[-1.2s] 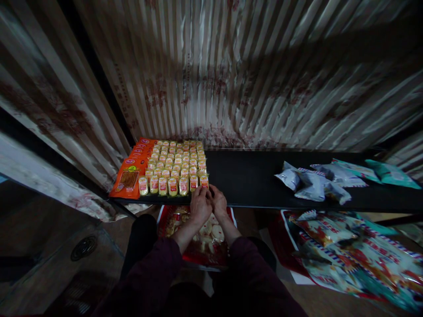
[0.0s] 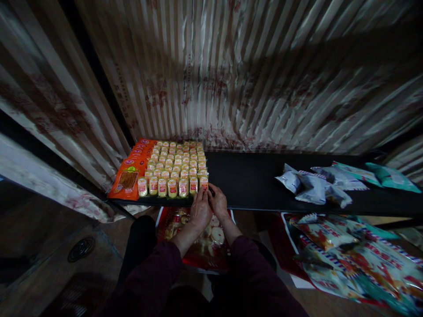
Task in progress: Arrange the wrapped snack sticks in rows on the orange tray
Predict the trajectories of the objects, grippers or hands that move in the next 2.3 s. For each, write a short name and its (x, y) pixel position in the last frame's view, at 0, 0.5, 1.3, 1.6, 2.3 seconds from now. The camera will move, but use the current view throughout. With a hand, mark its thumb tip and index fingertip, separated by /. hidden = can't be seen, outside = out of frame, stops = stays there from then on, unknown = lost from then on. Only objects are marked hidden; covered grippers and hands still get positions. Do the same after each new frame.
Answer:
left hand: (206, 205)/(208, 191) (206, 207)/(207, 190) (205, 207)/(207, 190) (205, 206)/(206, 189) (205, 216)/(208, 201)
right hand: (208, 191)/(207, 184) (207, 189)/(209, 181) (207, 189)/(207, 180) (207, 189)/(207, 181) (209, 200)/(208, 193)

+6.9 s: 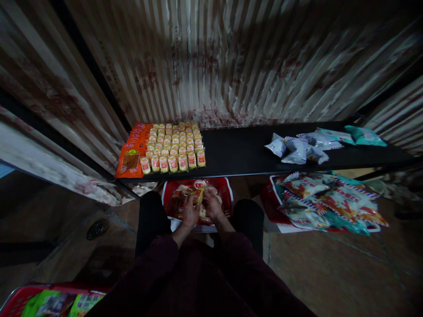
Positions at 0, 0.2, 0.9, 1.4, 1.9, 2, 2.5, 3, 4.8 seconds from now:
small yellow wrapped snack with red label: (200, 195) (199, 198) (199, 197) (197, 199) (196, 198) (196, 198) (197, 198) (197, 199) (192, 201)
left hand: (195, 206)/(198, 199) (195, 208)/(200, 199) (192, 205)/(193, 196) (192, 201)/(190, 195) (189, 195)/(190, 192) (190, 194)/(190, 192) (191, 195)/(190, 191) (197, 202)/(193, 196) unknown
right hand: (204, 192)/(206, 189) (203, 193)/(206, 189) (206, 195)/(209, 194) (204, 203)/(206, 200) (201, 205)/(201, 202) (201, 205)/(202, 202) (202, 205)/(204, 202) (203, 203)/(205, 201) (196, 204)/(193, 201)

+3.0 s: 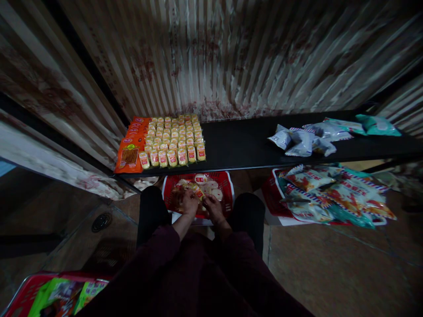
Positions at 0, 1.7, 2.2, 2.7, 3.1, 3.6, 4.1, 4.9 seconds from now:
small yellow wrapped snack with red label: (198, 193) (193, 195) (191, 190) (193, 196) (195, 194) (198, 193) (200, 193) (204, 180)
right hand: (204, 197)/(206, 196) (196, 198)/(193, 195) (194, 199)/(191, 198) (196, 199)/(194, 193) (201, 202)/(197, 195) (198, 198)/(199, 195) unknown

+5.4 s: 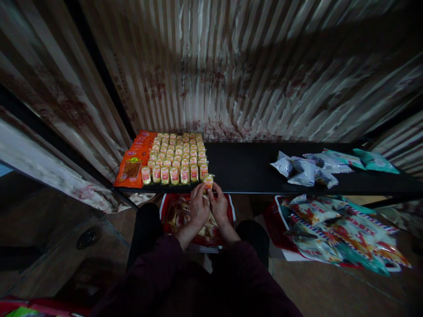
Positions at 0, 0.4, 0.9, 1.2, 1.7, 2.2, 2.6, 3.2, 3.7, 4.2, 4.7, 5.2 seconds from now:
left hand: (203, 198)/(206, 185) (202, 192)/(204, 177) (201, 192)/(205, 178) (202, 192)/(205, 179) (201, 191)/(205, 181) (201, 189)/(205, 179) (200, 192)/(204, 181) (200, 193)/(204, 181) (196, 202)/(201, 191) (205, 193)/(207, 178) (208, 186)/(209, 172) (207, 185)/(208, 172)
right hand: (210, 189)/(210, 183) (209, 181)/(209, 177) (208, 181)/(208, 175) (207, 181)/(207, 175) (207, 182)/(207, 175) (207, 183)/(208, 176) (207, 184)/(208, 176) (206, 185)/(208, 176) (206, 189)/(209, 182) (218, 171)/(217, 166) (215, 155)/(210, 153) (213, 155)/(208, 152)

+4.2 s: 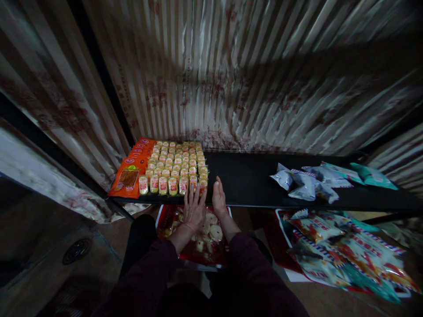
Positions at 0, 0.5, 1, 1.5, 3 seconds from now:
left hand: (204, 205)/(206, 189) (207, 197)/(208, 183) stops
right hand: (217, 182)/(217, 177) (215, 165)/(209, 162) (212, 165)/(208, 162) (211, 159)/(205, 157) (222, 159)/(214, 157)

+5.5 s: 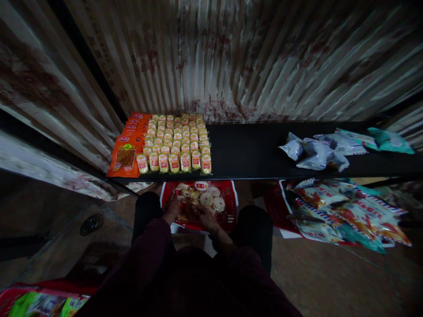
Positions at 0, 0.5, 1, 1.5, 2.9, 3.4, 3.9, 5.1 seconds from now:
small yellow wrapped snack with red label: hidden hidden (191, 200) (198, 200) (199, 200) (201, 200) (200, 199) (195, 206)

